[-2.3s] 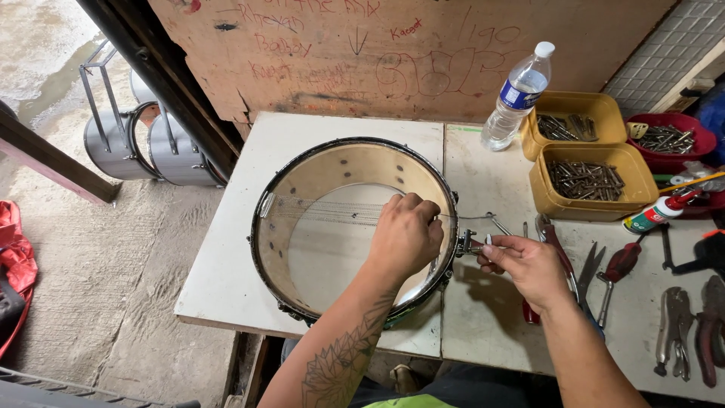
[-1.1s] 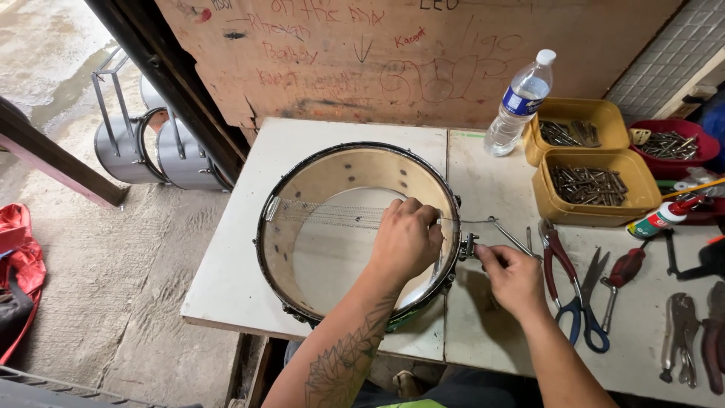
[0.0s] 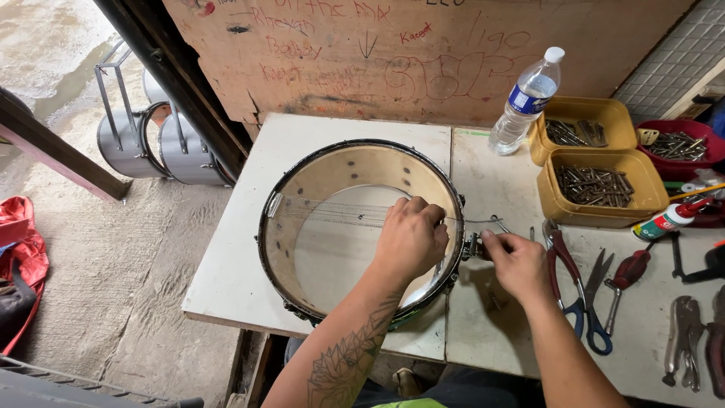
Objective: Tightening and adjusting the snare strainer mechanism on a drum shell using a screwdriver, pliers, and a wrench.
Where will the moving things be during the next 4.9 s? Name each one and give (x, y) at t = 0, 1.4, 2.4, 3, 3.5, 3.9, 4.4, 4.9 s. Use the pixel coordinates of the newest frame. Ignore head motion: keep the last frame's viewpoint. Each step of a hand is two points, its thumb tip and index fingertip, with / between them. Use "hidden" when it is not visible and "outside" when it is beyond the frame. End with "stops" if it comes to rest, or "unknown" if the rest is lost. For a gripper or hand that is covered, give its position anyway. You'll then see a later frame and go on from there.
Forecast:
left hand: (441, 231)/(440, 221) (441, 232)/(440, 219) (452, 252)/(448, 229) (441, 235)/(432, 236) (444, 235)/(435, 234) (445, 236)/(435, 235) (443, 238)/(435, 236) (440, 230)/(432, 232)
right hand: (488, 235)/(488, 245) (481, 247)/(482, 236) (498, 238)/(496, 229) (493, 233)/(495, 226) (475, 240)/(496, 226) (473, 237)/(493, 224) (487, 236)/(496, 219) (485, 219)/(474, 205)

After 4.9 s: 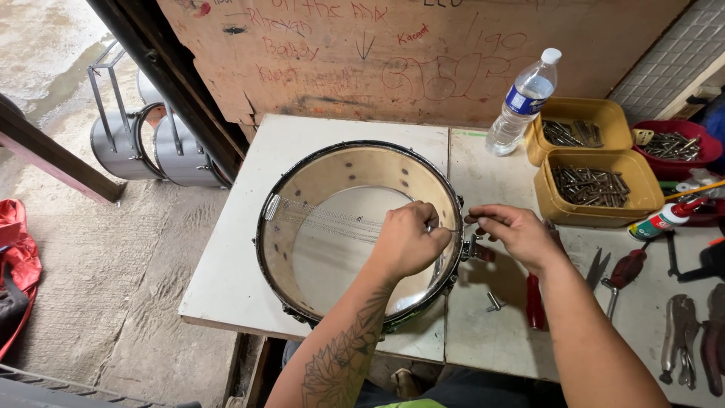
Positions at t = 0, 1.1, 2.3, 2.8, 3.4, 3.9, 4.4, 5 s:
snare wires with cord: (348, 226) (351, 220) (361, 216) (364, 211) (362, 207) (360, 206) (361, 212) (366, 227)
left hand: (438, 233)/(430, 235) (465, 235)/(475, 221) (488, 241)/(484, 233) (497, 222)/(489, 226) (495, 219)/(486, 223) (495, 224)/(486, 224) (487, 222)/(486, 222) (450, 264)/(456, 212)
right hand: (482, 221)/(471, 207) (483, 231)/(474, 235) (472, 259)/(486, 224) (468, 257)/(481, 230) (466, 256)/(483, 230) (465, 258)/(484, 224) (470, 263)/(488, 225) (478, 251)/(484, 219)

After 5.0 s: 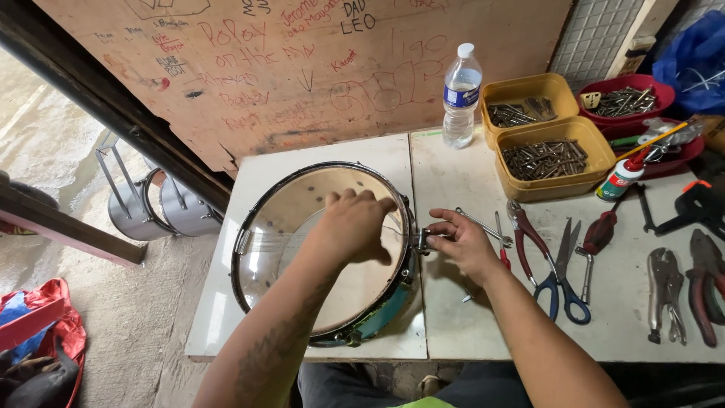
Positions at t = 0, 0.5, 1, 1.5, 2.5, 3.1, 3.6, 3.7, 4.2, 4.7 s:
left hand: (388, 262)/(390, 213) (402, 249)/(405, 217) (413, 229)/(412, 225) (425, 227)/(415, 225) (407, 241)/(403, 230) (398, 229)/(404, 218) (404, 228)/(400, 230) (404, 226)/(398, 230) (397, 223)/(396, 222) (388, 229)/(390, 227)
right hand: (429, 244)/(433, 213) (434, 241)/(437, 219) (437, 235)/(438, 218) (431, 243)/(429, 240) (428, 249)/(429, 234) (426, 252)/(425, 232) (429, 251)/(427, 232) (430, 251)/(427, 231) (419, 228)/(410, 212) (419, 228)/(417, 232)

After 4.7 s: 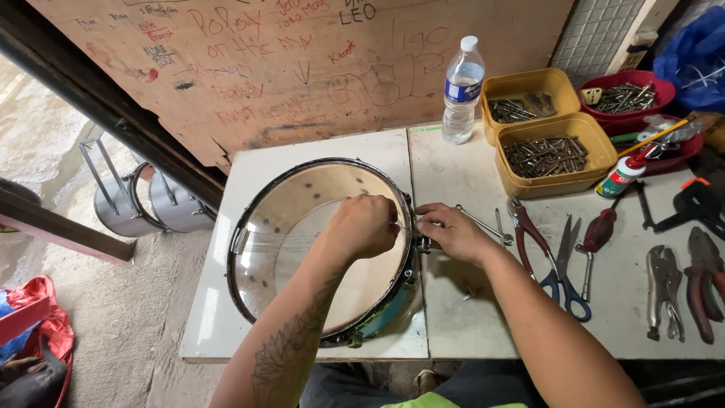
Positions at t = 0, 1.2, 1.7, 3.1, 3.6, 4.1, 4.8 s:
left hand: (391, 228)/(392, 226) (397, 240)/(402, 234) (400, 238)/(403, 237) (403, 235)/(404, 232) stops
right hand: (422, 227)/(419, 231) (424, 234)/(416, 231) (427, 230)/(419, 228) (444, 244)/(421, 232) (447, 240)/(422, 236) (440, 241)/(423, 239) (444, 229)/(434, 225)

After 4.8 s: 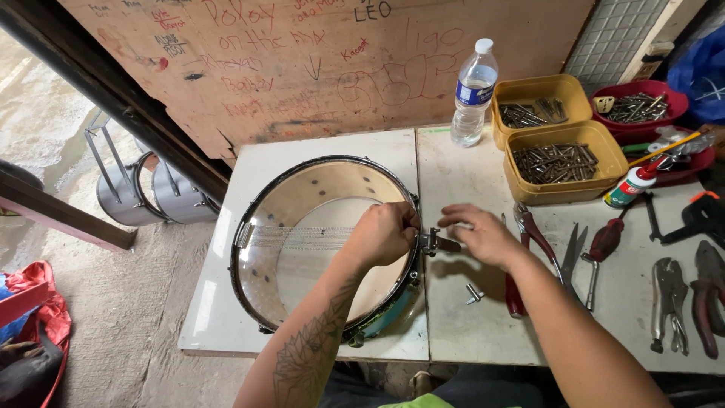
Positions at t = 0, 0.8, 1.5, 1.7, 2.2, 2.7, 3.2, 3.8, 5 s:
left hand: (413, 232)/(413, 229) (397, 227)/(398, 221) (396, 226)/(396, 226) (388, 223)/(395, 220) (405, 241)/(405, 232) (405, 241)/(405, 231) (391, 250)/(400, 223) (401, 243)/(406, 233) (402, 233)/(393, 231)
right hand: (450, 231)/(440, 227) (452, 239)/(445, 237) (442, 244)/(440, 243) (449, 238)/(448, 241) (471, 229)/(452, 228) (451, 240)/(442, 235) (449, 239)/(443, 247) (452, 238)/(447, 244) (461, 236)/(455, 239)

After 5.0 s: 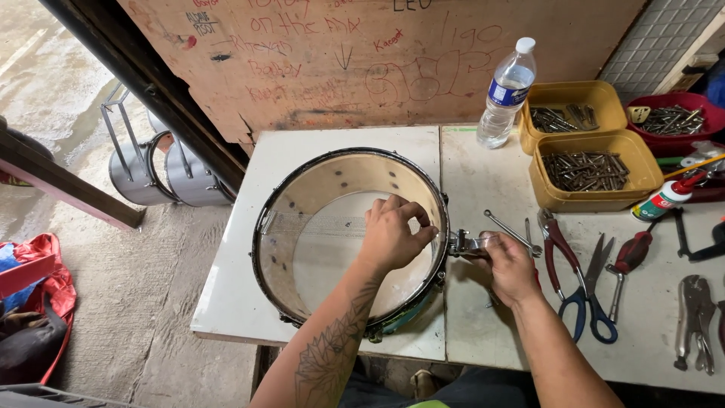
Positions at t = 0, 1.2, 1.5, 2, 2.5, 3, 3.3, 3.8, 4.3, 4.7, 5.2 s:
left hand: (432, 230)/(422, 227) (423, 226)/(427, 221) (422, 231)/(428, 226) (419, 226)/(424, 222) (431, 226)/(411, 218) (434, 232)/(422, 214) (447, 236)/(436, 212) (455, 238)/(467, 234) (467, 258)/(466, 242) (462, 250)/(465, 237) (490, 247)/(480, 242)
right hand: (489, 238)/(482, 240) (484, 235)/(479, 246) (498, 238)/(480, 239) (482, 242)/(476, 249) (473, 235)/(475, 248) (475, 232)/(479, 248) (478, 238)/(477, 250) (480, 236)/(473, 239) (483, 243)/(480, 252) (485, 244)/(483, 257) (495, 239)/(494, 250)

